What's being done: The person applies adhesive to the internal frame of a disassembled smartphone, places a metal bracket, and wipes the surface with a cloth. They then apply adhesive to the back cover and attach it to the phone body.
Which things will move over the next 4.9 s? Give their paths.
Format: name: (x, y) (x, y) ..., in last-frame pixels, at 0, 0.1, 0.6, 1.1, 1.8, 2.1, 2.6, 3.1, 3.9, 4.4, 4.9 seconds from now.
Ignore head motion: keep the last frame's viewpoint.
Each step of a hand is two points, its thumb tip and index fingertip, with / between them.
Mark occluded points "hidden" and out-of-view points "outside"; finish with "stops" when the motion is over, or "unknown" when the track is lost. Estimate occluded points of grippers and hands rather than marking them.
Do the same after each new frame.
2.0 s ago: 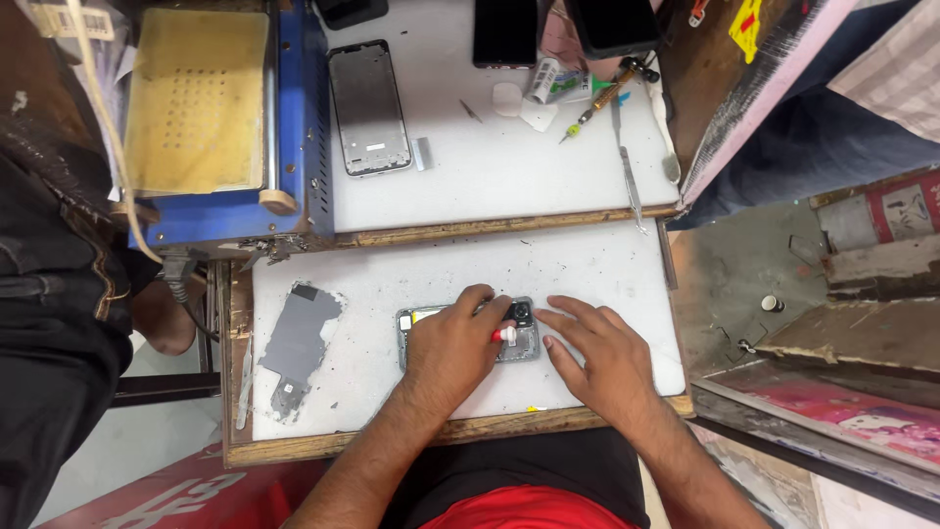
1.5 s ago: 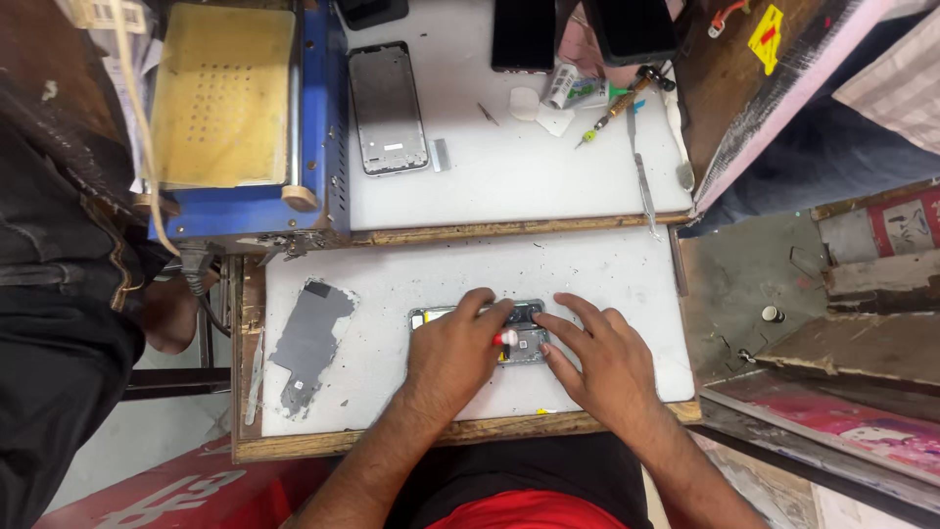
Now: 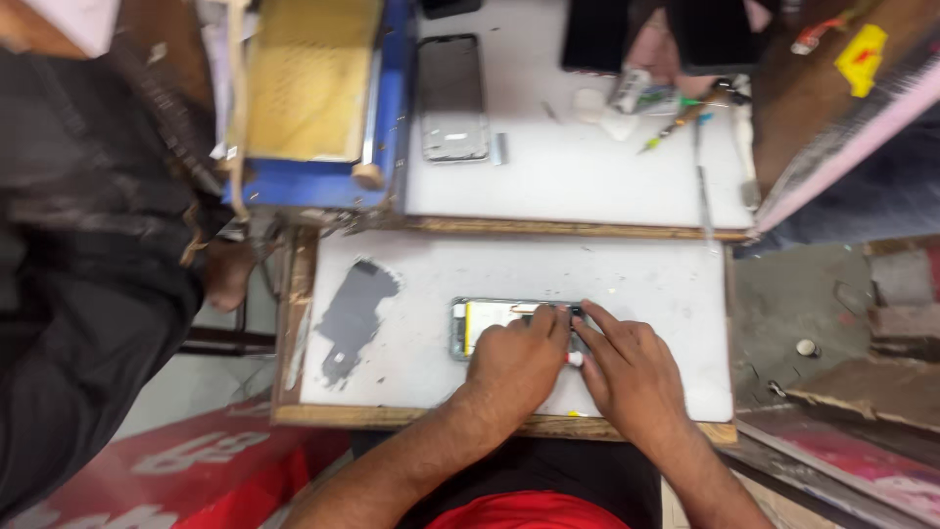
red and white screwdriver: (573, 359) (572, 364) (346, 328) (331, 360) (387, 455) (439, 479) (478, 466) (385, 399) (466, 357) (450, 350) (336, 316)
gray and teal phone back cover: (354, 319) (354, 319) (354, 318) (355, 347) (493, 416) (489, 458) (509, 437) (439, 348) (520, 337) (511, 334) (493, 335)
left hand: (551, 349)/(558, 309) (549, 355)/(557, 311) (369, 333)/(333, 300) (352, 352)/(329, 339) (446, 426)/(442, 387) (460, 448)/(469, 423) (503, 420)/(506, 404) (442, 394)/(395, 312) (491, 381)/(485, 311) (470, 348)/(459, 300) (454, 352)/(437, 312)
right hand: (585, 364)/(577, 321) (586, 365)/(574, 320) (575, 365)/(570, 326) (730, 333)/(736, 316) (528, 401)/(509, 414) (523, 444)/(504, 454) (547, 457)/(535, 466) (613, 381)/(588, 348) (566, 370)/(568, 327) (548, 372)/(551, 324) (517, 371)/(522, 327)

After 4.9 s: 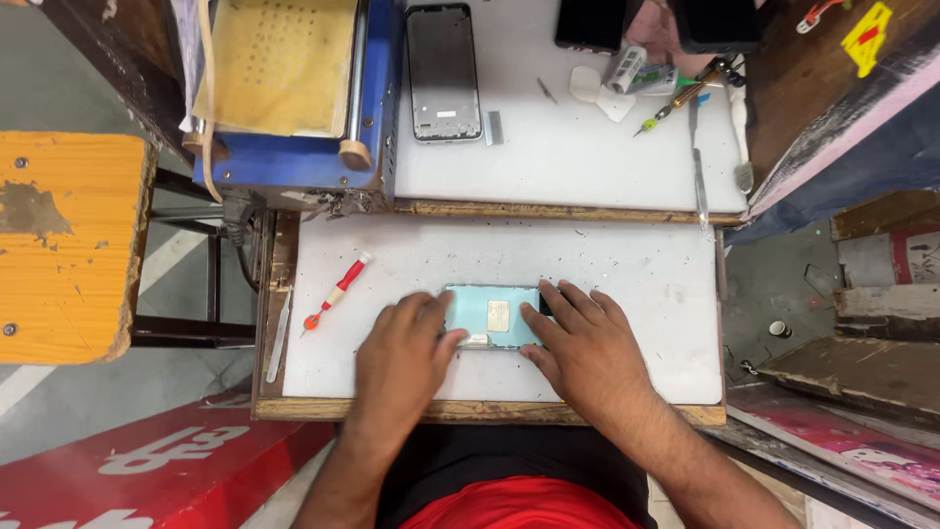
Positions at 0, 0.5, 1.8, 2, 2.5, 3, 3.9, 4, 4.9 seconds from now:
gray and teal phone back cover: (502, 316) (506, 312) (504, 320) (503, 323) (494, 252) (478, 257) stops
glue tube with green nozzle: (646, 75) (646, 75) (646, 75) (646, 75) (646, 75) (643, 70) (632, 175) stops
left hand: (460, 333)/(443, 290) (480, 333)/(471, 277) (475, 364)/(455, 281) (469, 361)/(456, 286) (425, 279)/(447, 257) (410, 322)/(428, 291) (489, 360)/(486, 301) (484, 359)/(479, 308) (304, 235)/(300, 235)
right hand: (524, 353)/(530, 309) (511, 351)/(512, 289) (530, 363)/(526, 285) (530, 357)/(524, 290) (659, 250)/(663, 212) (660, 95)/(665, 75) (613, 252)/(620, 217) (562, 323)/(566, 273) (554, 380)/(569, 327)

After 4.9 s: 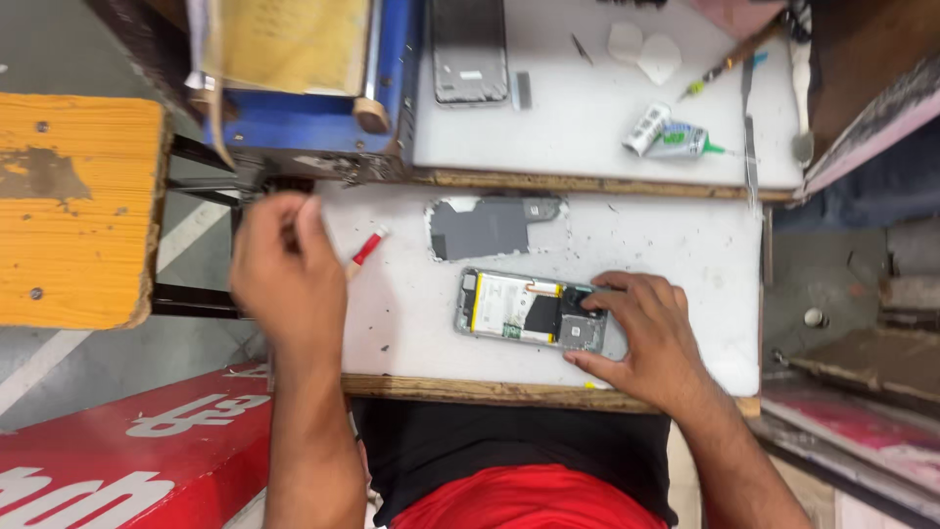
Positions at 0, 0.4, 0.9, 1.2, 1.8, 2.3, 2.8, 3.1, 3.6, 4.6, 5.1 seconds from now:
left hand: (314, 203)/(310, 203) (426, 310)/(414, 314) (509, 294)/(505, 280) (517, 293)/(511, 285) (517, 289)/(510, 289) (525, 292)/(519, 288) (519, 293)/(514, 289) (537, 297)/(532, 289) (550, 298)/(547, 288) (464, 280)/(458, 282) (477, 353)/(475, 344)
right hand: (574, 358)/(591, 303) (552, 362)/(559, 300) (531, 353)/(539, 294) (532, 351)/(540, 294) (531, 353)/(541, 294) (533, 355)/(542, 297) (535, 357)/(542, 302) (537, 359)/(547, 303) (570, 333)/(585, 301) (576, 328)/(578, 296) (497, 354)/(500, 341)

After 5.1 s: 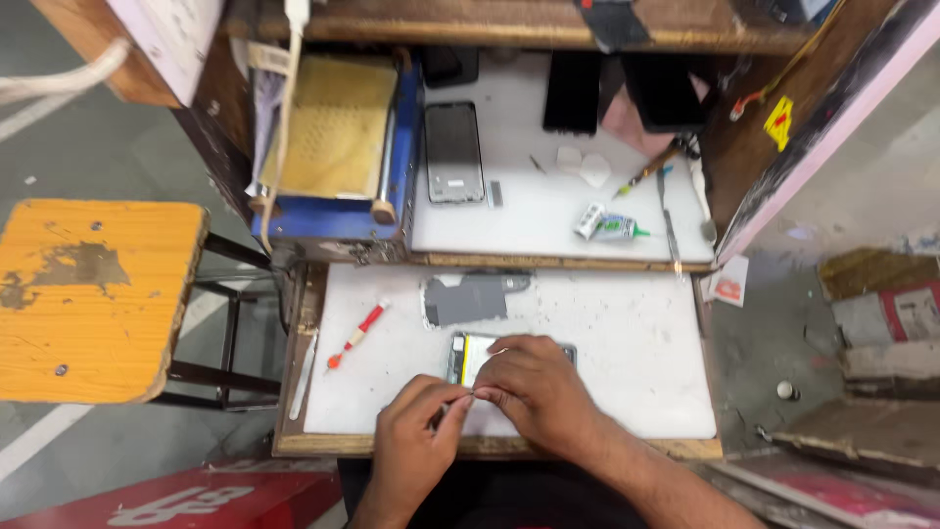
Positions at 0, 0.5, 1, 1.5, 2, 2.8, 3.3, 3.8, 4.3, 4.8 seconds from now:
opened smartphone body: (507, 363) (507, 363) (507, 363) (506, 366) (514, 369) (520, 381) stops
small razor blade piece: (442, 410) (453, 414) (443, 402) (433, 391) (424, 380) (458, 330) (463, 324) hidden hidden hidden
left hand: (464, 396)/(462, 388) (474, 400)/(469, 397) (482, 395)/(475, 391) (414, 382)/(422, 375) (417, 387)/(414, 384) (453, 338)/(451, 328) (460, 332)/(457, 323) (481, 345)/(482, 338) (496, 354)/(494, 349) (512, 367)/(512, 371)
right hand: (480, 396)/(482, 384) (480, 334)/(473, 326) (463, 335)/(464, 332) (486, 335)/(490, 323) (484, 359)/(477, 328) (556, 401)/(543, 372) (552, 411)/(539, 376) (551, 413)/(540, 377) (551, 413)/(540, 375) (553, 419)/(545, 381)

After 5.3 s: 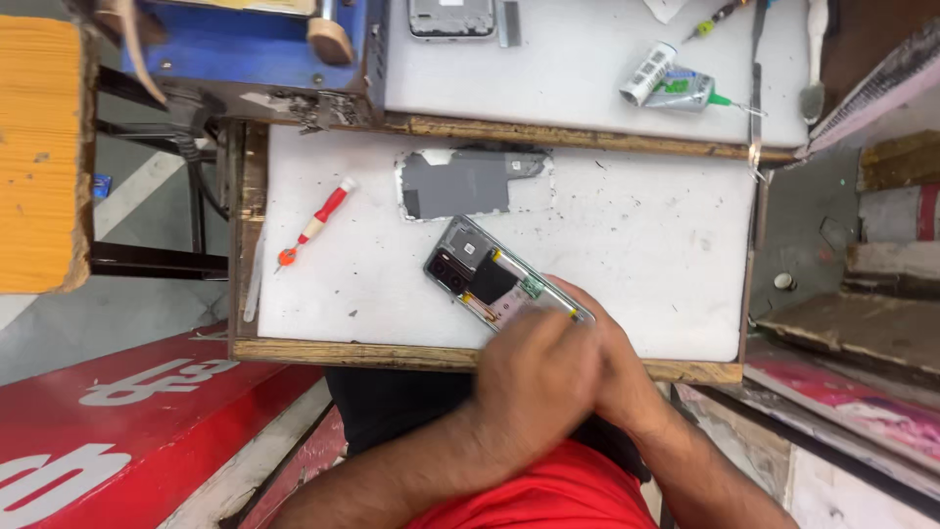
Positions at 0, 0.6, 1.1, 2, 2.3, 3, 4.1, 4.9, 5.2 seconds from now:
left hand: (583, 337)/(579, 323) (518, 276)/(511, 282) (592, 357)/(565, 329) (535, 347)/(539, 331) (535, 342)/(540, 322) (533, 341)/(539, 323) (441, 265)/(440, 253) (443, 264)/(446, 244) (447, 264)/(448, 242)
right hand: (546, 362)/(549, 284) (550, 347)/(550, 290) (547, 342)/(548, 278) (563, 270)/(561, 262) (565, 267)/(563, 262) (545, 256)/(546, 248) (543, 319)/(526, 294) stops

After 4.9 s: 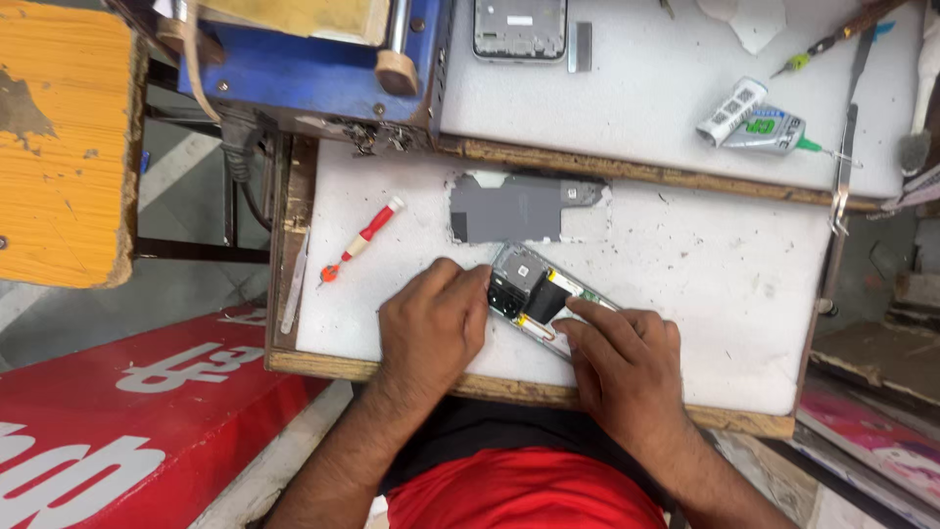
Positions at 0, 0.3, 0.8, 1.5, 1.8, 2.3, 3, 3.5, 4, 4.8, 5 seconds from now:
gray and teal phone back cover: (529, 209) (529, 209) (529, 209) (529, 209) (538, 225) (556, 294) (553, 319) (550, 317) (552, 324) (570, 328) (565, 324)
left hand: (480, 285)/(485, 265) (484, 285)/(488, 263) (468, 305)/(471, 287) (468, 248)/(453, 240) (531, 234)/(549, 177) (561, 302)/(552, 285) (547, 322)/(532, 300) (543, 327)/(531, 306) (546, 335)/(535, 314) (552, 351)/(550, 327) (531, 351)/(528, 323)
right hand: (582, 352)/(561, 324) (581, 351)/(562, 323) (625, 318)/(603, 283) (598, 265)/(599, 254) (606, 261)/(608, 253) (624, 268)/(604, 251) (609, 283)/(608, 277) (612, 288)/(603, 280) (611, 294)/(607, 287) (629, 310)/(618, 295) (650, 299)/(638, 286)

